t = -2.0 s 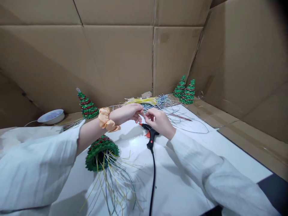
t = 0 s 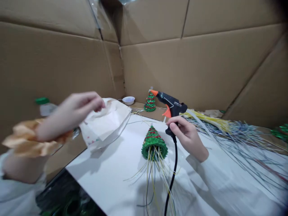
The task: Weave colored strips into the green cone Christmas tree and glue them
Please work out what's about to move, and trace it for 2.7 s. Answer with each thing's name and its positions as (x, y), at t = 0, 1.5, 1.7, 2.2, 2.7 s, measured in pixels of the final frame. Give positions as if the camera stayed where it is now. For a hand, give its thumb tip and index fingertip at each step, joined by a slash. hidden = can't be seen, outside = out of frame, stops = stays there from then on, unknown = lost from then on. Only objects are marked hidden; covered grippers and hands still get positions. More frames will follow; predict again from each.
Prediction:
black hot glue gun: (173, 106) (119, 138) (117, 139) (113, 139) (113, 142)
small clear ornament: hidden (101, 149) (100, 149) (95, 150) (96, 151)
green cone tree with loose strips: (154, 144) (154, 138) (155, 140) stops
right hand: (170, 125)/(166, 127) (122, 151)/(123, 155) (118, 152)/(119, 155) (115, 152)/(115, 156) (114, 154)/(114, 159)

